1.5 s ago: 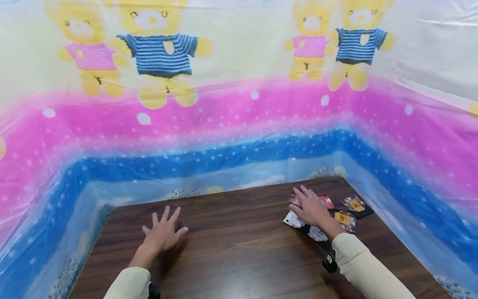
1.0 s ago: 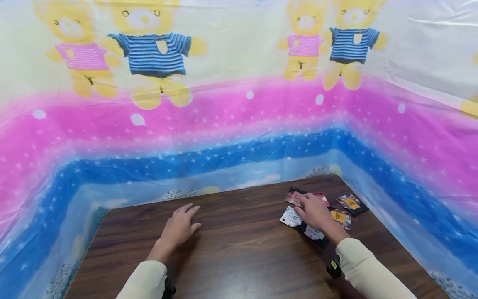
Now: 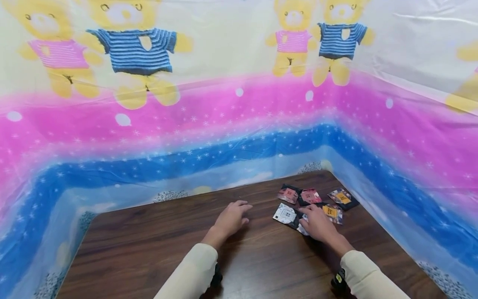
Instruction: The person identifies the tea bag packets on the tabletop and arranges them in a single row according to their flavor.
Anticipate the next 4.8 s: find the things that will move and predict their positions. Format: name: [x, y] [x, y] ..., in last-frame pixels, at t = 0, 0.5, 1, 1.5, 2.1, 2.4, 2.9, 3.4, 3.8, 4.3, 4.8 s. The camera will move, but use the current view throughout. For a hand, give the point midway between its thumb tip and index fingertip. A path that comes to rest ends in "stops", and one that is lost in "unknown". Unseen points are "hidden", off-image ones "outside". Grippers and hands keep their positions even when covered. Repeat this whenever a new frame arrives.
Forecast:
white and black tea bag packet: [285, 214] [285, 214] [292, 218] [293, 219] [289, 219] [288, 218] [282, 218] [276, 219] [272, 219] [264, 221] [264, 222]
left hand: [245, 209] [270, 210] [285, 211] [289, 214] [286, 215] [286, 215] [280, 215] [275, 216] [271, 216] [262, 217] [260, 219]
right hand: [292, 212] [295, 220] [295, 221] [295, 221] [296, 222] stops

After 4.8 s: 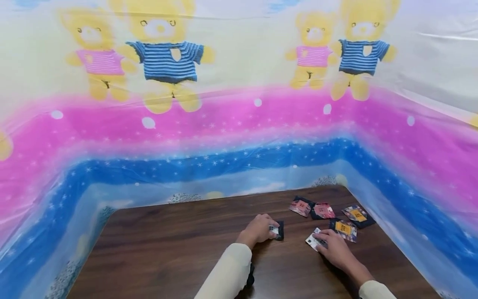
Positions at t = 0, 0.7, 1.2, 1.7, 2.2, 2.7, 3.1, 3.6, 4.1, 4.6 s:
white and black tea bag packet: [274, 230] [273, 231] [266, 229] [254, 229] [243, 231] [230, 231] [215, 231] [201, 232] [187, 233] [176, 235]
left hand: [271, 227] [271, 227] [263, 226] [252, 225] [241, 227] [229, 227] [215, 228] [202, 229] [188, 230] [178, 232]

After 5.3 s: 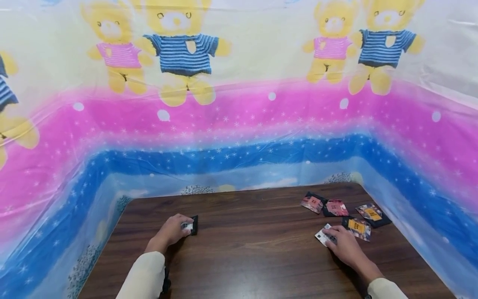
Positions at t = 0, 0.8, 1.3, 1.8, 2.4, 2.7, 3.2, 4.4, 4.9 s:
white and black tea bag packet: [326, 237] [320, 233] [318, 232] [316, 232] [315, 232] [313, 232] [308, 232] [297, 229] [291, 227]
right hand: [315, 232] [309, 230] [306, 231] [303, 229] [303, 228] [300, 228] [296, 227] [285, 225] [279, 223]

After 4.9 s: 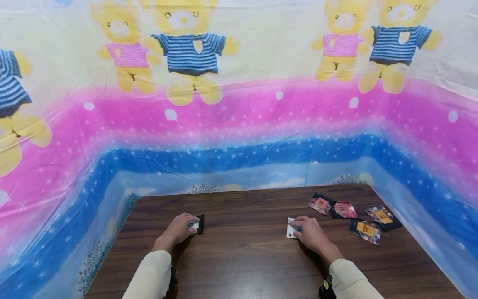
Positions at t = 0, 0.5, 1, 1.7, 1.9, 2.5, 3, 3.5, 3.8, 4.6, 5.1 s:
white and black tea bag packet: [297, 228] [290, 227] [282, 226] [271, 225] [268, 224] [258, 223] [248, 222] [238, 223] [233, 224] [222, 225] [220, 225]
right hand: [285, 224] [278, 223] [271, 222] [259, 221] [256, 221] [247, 219] [237, 219] [228, 220] [223, 221] [212, 221] [212, 220]

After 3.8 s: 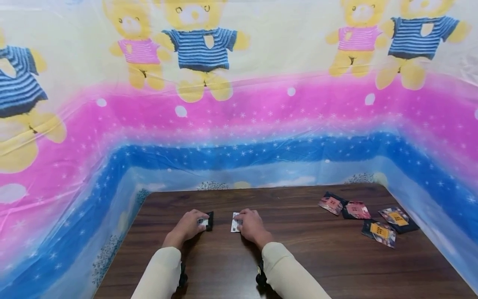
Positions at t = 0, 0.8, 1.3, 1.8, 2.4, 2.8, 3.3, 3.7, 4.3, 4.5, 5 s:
white and black tea bag packet: [241, 222] [231, 223] stops
red and black tea bag packet: [332, 203] [332, 203] [332, 203] [332, 203] [332, 203] [332, 203] [331, 204] [330, 204] [327, 205] [325, 205] [317, 207]
red and black tea bag packet: [356, 210] [356, 210] [356, 210] [356, 210] [356, 210] [356, 210] [356, 210] [356, 210] [353, 211] [351, 210] [342, 209]
right hand: [232, 219] [221, 218] [221, 218] [236, 208] [294, 193] [317, 196] [317, 199] [316, 199] [312, 201] [309, 201] [301, 203]

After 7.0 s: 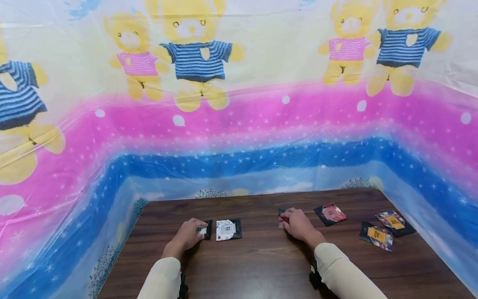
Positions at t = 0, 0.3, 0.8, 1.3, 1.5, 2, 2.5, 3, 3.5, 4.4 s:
red and black tea bag packet: [288, 218] [284, 219] [279, 220] [273, 222] [271, 222] [262, 225] stops
right hand: [276, 217] [271, 217] [266, 218] [261, 220] [258, 221] [250, 223] [246, 223] [245, 222] [269, 209] [319, 206]

